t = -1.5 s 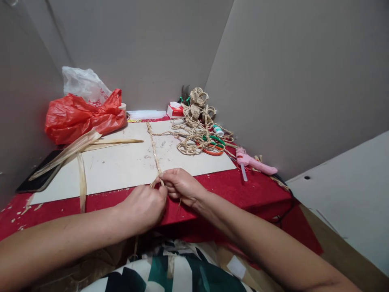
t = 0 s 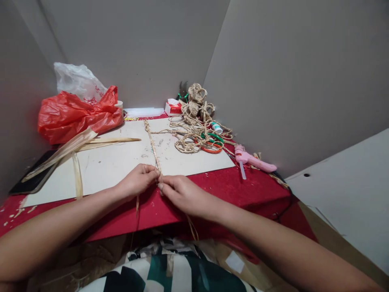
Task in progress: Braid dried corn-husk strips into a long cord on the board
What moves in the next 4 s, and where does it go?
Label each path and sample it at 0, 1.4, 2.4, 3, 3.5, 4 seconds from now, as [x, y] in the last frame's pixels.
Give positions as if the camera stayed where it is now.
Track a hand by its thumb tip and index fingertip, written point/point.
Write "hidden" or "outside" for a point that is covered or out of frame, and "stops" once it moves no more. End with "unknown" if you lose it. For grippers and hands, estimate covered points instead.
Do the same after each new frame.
wide corn-husk strip: [78, 177] [78, 177] [76, 189] [84, 189] [150, 208] [160, 202]
left hand: [163, 173]/[158, 183] [158, 184]/[156, 191] [91, 151]/[86, 157] [110, 163]/[110, 161] [169, 176]/[160, 174] [168, 183]/[160, 180]
right hand: [162, 184]/[164, 194] [158, 176]/[170, 183] [163, 179]/[165, 184] [159, 183]/[162, 190] [166, 172]/[171, 181] [162, 173]/[168, 183]

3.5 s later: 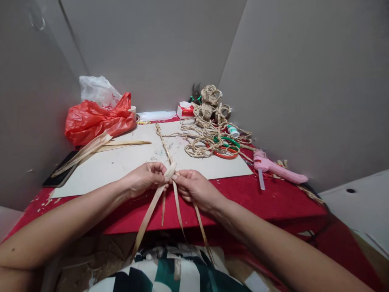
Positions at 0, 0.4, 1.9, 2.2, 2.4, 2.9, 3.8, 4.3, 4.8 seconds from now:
wide corn-husk strip: [151, 208] [162, 206] [180, 217] [172, 221] [171, 221] [166, 209] [139, 209] [165, 211] [127, 208]
thin corn-husk sliver: hidden hidden hidden [105, 138] [89, 174] stops

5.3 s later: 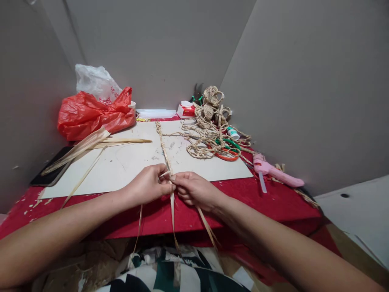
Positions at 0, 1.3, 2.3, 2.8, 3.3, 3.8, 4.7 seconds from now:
braided corn-husk cord: [165, 152] [164, 152] [164, 152] [165, 152] [165, 153] [165, 154] [162, 161]
wide corn-husk strip: [140, 217] [141, 217] [152, 221] [160, 222] [160, 225] [154, 233] hidden
left hand: [172, 186]/[168, 184] [163, 166]/[161, 170] [166, 184]/[170, 189] [169, 185]/[169, 185] [172, 179]/[165, 188] [170, 186]/[167, 195] [178, 203]/[173, 202]
right hand: [169, 177]/[174, 186] [170, 178]/[172, 189] [168, 175]/[170, 190] [169, 178]/[172, 189] [170, 180]/[173, 189] [171, 180]/[183, 186] [169, 183]/[176, 190]

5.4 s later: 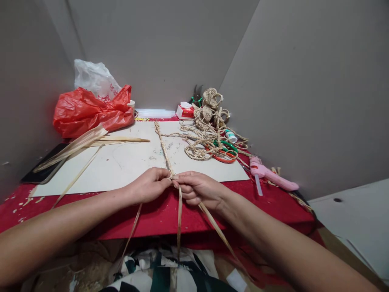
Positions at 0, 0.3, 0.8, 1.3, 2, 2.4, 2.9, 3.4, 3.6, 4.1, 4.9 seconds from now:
braided corn-husk cord: [164, 152] [163, 152] [165, 153] [164, 156] [161, 157] [163, 156] [161, 155] [160, 157] [160, 157] [157, 158] [163, 157]
left hand: [173, 182]/[172, 189] [172, 180]/[172, 188] [176, 179]/[172, 188] [174, 181]/[173, 191] [173, 184]/[169, 192] [177, 178]/[172, 187] [175, 183]/[173, 190] [171, 194]/[173, 197] [173, 199]/[176, 197] [171, 181]/[170, 190] [174, 185]/[168, 194]
right hand: [174, 180]/[178, 186] [175, 182]/[178, 188] [173, 183]/[176, 192] [182, 182]/[185, 192] [169, 201]/[169, 199] [185, 180]/[183, 180] [169, 180]/[180, 189] [166, 183]/[178, 195] [165, 187]/[175, 196] [169, 186]/[172, 191] [180, 187]/[185, 198]

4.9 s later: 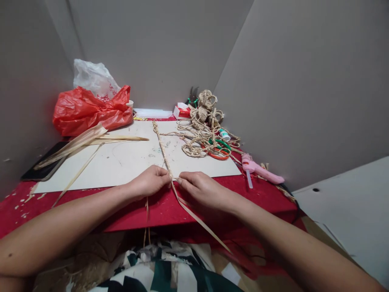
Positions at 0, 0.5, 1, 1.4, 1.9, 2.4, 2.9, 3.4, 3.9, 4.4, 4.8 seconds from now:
left hand: [174, 179]/[168, 188] [177, 180]/[169, 188] [179, 178]/[172, 186] [175, 183]/[175, 191] [172, 198]/[170, 198] [172, 176]/[170, 184] [175, 181]/[173, 192] [178, 179]/[178, 193] [180, 180]/[175, 189] [171, 184]/[166, 195] [175, 208]/[170, 211]
right hand: [179, 181]/[184, 191] [172, 195]/[175, 205] [176, 174]/[178, 186] [171, 179]/[182, 189] [169, 181]/[179, 191] [171, 179]/[173, 186] [176, 185]/[176, 194] [176, 203]/[177, 212] [176, 175]/[177, 186] [171, 178]/[178, 192] [170, 184]/[176, 193]

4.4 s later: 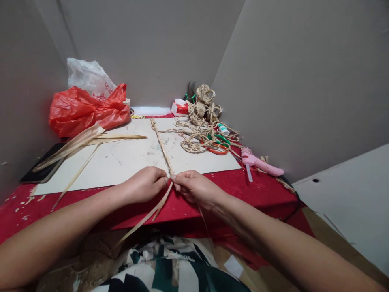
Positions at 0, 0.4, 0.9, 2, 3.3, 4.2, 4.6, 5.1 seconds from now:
braided corn-husk cord: [162, 150] [164, 153] [164, 151] [166, 151] [163, 155] [167, 154] stops
left hand: [169, 180]/[166, 192] [175, 205]/[170, 207] [173, 179]/[173, 187] [181, 180]/[172, 191] [165, 222]/[166, 217] [178, 182]/[173, 195] [181, 183]/[176, 195] [184, 185]/[177, 194]
right hand: [169, 175]/[177, 188] [169, 180]/[175, 189] [172, 182]/[175, 189] [178, 219]/[183, 225] [168, 185]/[171, 194] [177, 187]/[177, 195] [182, 189]/[186, 203] [189, 214]/[195, 224]

